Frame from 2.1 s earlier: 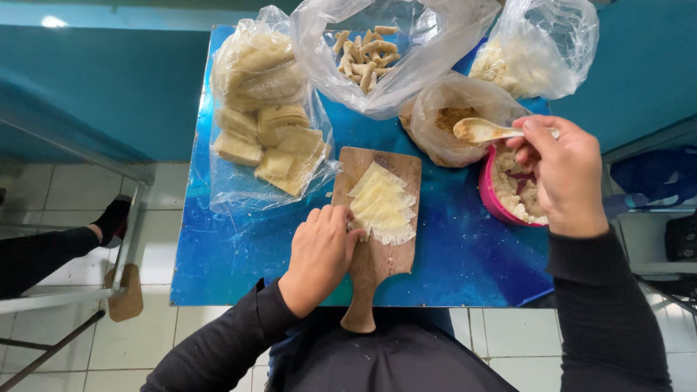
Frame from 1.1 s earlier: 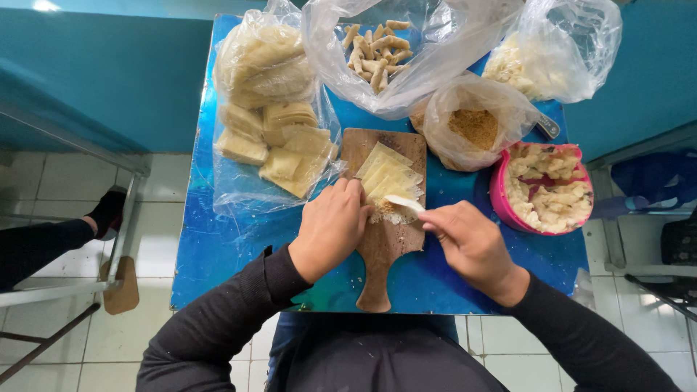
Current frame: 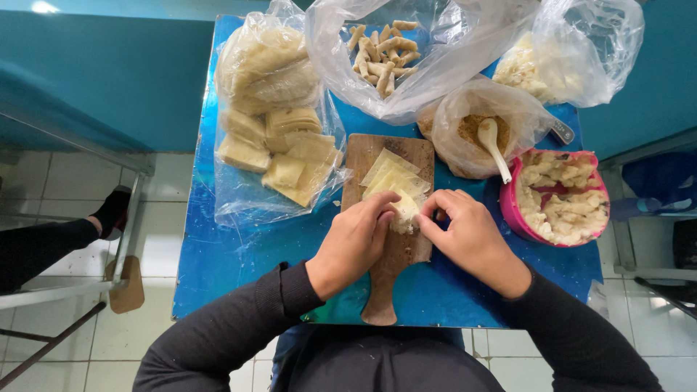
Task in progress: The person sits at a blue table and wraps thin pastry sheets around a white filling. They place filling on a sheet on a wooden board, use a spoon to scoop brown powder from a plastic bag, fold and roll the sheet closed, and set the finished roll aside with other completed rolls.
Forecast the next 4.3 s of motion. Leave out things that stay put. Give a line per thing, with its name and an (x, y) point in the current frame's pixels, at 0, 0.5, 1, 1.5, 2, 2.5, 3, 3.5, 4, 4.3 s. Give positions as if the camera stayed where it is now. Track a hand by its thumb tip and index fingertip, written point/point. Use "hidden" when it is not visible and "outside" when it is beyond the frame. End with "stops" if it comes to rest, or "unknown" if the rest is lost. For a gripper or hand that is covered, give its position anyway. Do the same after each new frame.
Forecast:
thin pastry sheet with white filling: (404, 208) (401, 209) (398, 205) (398, 201) (397, 200) (398, 198) (397, 195) (394, 192) (388, 185) (396, 174)
left hand: (391, 217)/(396, 197) (390, 223)/(398, 213) (395, 226)/(391, 213) (389, 202)/(386, 195) (393, 207)/(392, 204) (388, 202)/(390, 202) (388, 198)/(389, 196) (388, 195)/(386, 193) (378, 190)/(376, 182) (375, 196)/(369, 188)
right hand: (419, 219)/(427, 217) (413, 217)/(414, 206) (410, 210)/(411, 206) (405, 201)/(416, 196) (409, 205)/(406, 202) (409, 211)/(406, 203) (408, 199)/(405, 195) (402, 196)/(401, 189) (411, 194)/(397, 177) (404, 175)/(395, 161)

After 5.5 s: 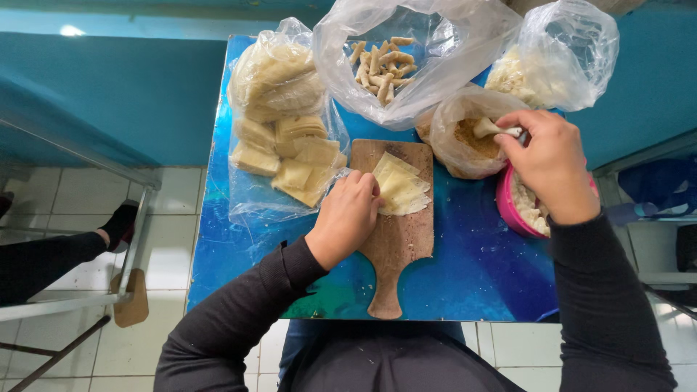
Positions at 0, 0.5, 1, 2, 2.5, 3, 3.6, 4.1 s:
white plastic soup spoon: (498, 130) (496, 129) (511, 132) (463, 172) (491, 155) stops
left hand: (379, 202)/(373, 193) (379, 202)/(374, 190) (382, 199)/(375, 192) (380, 204)/(377, 168) (393, 199)/(385, 169) (393, 203)/(393, 177) (391, 210)/(393, 182) (391, 210)/(396, 189)
right hand: (500, 136)/(502, 125) (502, 112)/(504, 113) (543, 118)/(537, 121) (478, 196)/(471, 191) (428, 200)/(430, 195) (418, 208)/(424, 197) (419, 196)/(416, 178) (401, 203)/(407, 180)

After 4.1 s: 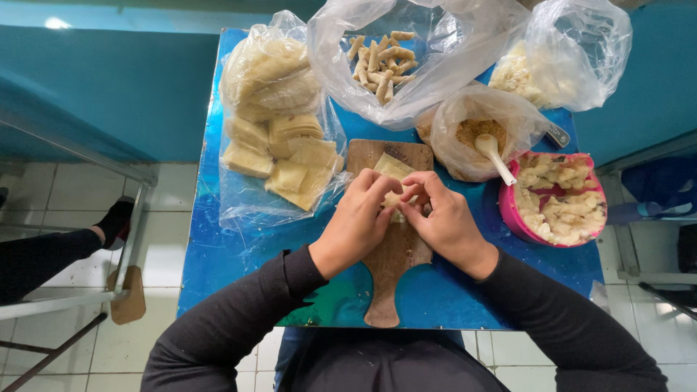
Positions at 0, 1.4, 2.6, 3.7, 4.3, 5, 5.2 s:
white plastic soup spoon: (493, 157) (493, 157) (493, 157) (493, 157) (493, 157) (494, 137) (494, 131)
thin pastry sheet with white filling: (395, 200) (396, 192) (392, 186) (389, 173) (400, 162) (390, 96) (387, 91)
left hand: (390, 211)/(395, 189) (386, 203)/(387, 198) (381, 189)/(385, 184) (377, 184)/(379, 178) (384, 184)/(390, 151) (388, 98)/(389, 82) (393, 75)/(391, 40)
right hand: (401, 204)/(407, 180) (405, 206)/(402, 196) (402, 185)/(399, 182) (403, 178)/(395, 167) (412, 161)/(409, 139) (497, 151)/(502, 135) (499, 136)/(501, 120)

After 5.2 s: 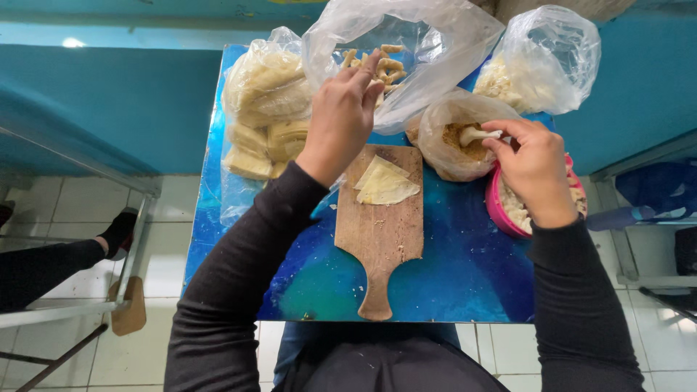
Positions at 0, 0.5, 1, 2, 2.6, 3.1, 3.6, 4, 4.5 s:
white plastic soup spoon: (481, 135) (485, 135) (476, 144) (477, 142) (479, 158) stops
thin pastry sheet with white filling: (379, 99) (369, 87) stops
left hand: (384, 84)/(381, 52) (369, 200)/(354, 197) (369, 198)/(357, 192) (381, 193)/(375, 177) (387, 195)/(392, 177) (381, 203)/(388, 194) (388, 194)/(385, 190) (378, 187)/(374, 178) (374, 186)/(379, 184)
right hand: (486, 140)/(488, 125) (497, 124)/(489, 126) (514, 131)/(499, 135) (487, 148)/(478, 139) (411, 185)/(415, 180) (409, 191)/(405, 181) (401, 188)/(403, 187) (396, 183)/(399, 174) (392, 181)/(393, 179)

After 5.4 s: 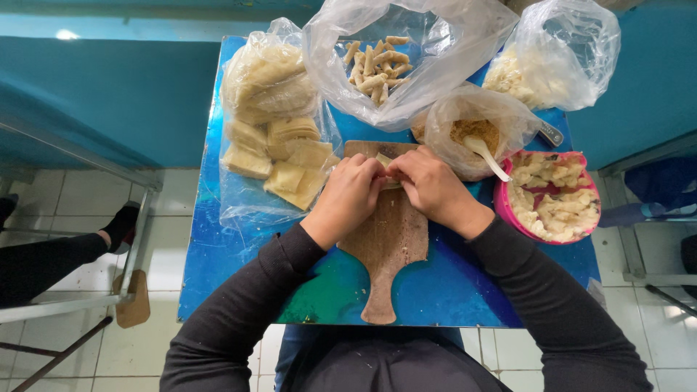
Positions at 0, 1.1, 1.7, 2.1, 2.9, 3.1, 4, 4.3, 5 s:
white plastic soup spoon: (487, 156) (487, 156) (487, 156) (487, 156) (485, 154) (486, 143) (516, 122) (464, 152) (401, 190)
thin pastry sheet with white filling: (387, 174) (383, 169) (379, 159) (392, 170) (419, 55) stops
thin pastry sheet with white filling: hidden hidden hidden (391, 182) (387, 171) (388, 171) (384, 198) (379, 201) (380, 204)
left hand: (382, 179)/(379, 175) (377, 173)/(375, 173) (376, 179)/(377, 148) (393, 176)/(395, 160) (371, 184)/(360, 177) (372, 183)/(362, 174) (372, 192)/(370, 170) (367, 197)/(366, 174) (360, 203)/(360, 185)
right hand: (400, 178)/(394, 174) (392, 171)/(388, 170) (392, 164)/(381, 148) (411, 168)/(408, 134) (485, 179)/(489, 152) (487, 151)/(490, 140) (561, 108)/(543, 111) (505, 131)/(487, 138) (423, 185)/(410, 184)

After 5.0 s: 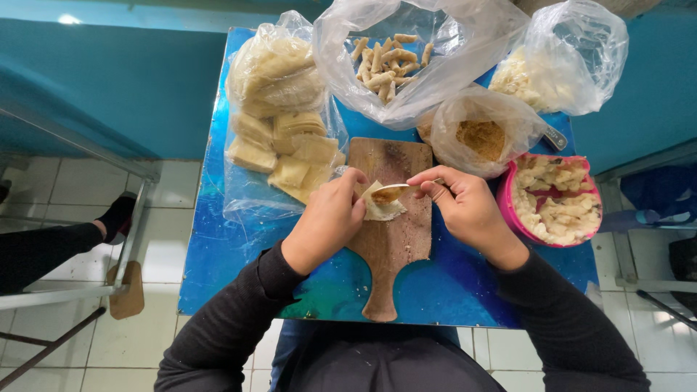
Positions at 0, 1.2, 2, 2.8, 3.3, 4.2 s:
white plastic soup spoon: (403, 188) (410, 184) (504, 136) stops
left hand: (361, 200)/(363, 183) (370, 221)/(369, 182) (372, 203)/(375, 176) (372, 203)/(376, 182) (369, 208)/(374, 208) (371, 198)/(366, 192)
right hand: (425, 185)/(413, 183) (431, 170)/(418, 172) (420, 195)/(425, 193) (396, 204)/(399, 194) (396, 219)/(387, 207) (387, 200)/(397, 198)

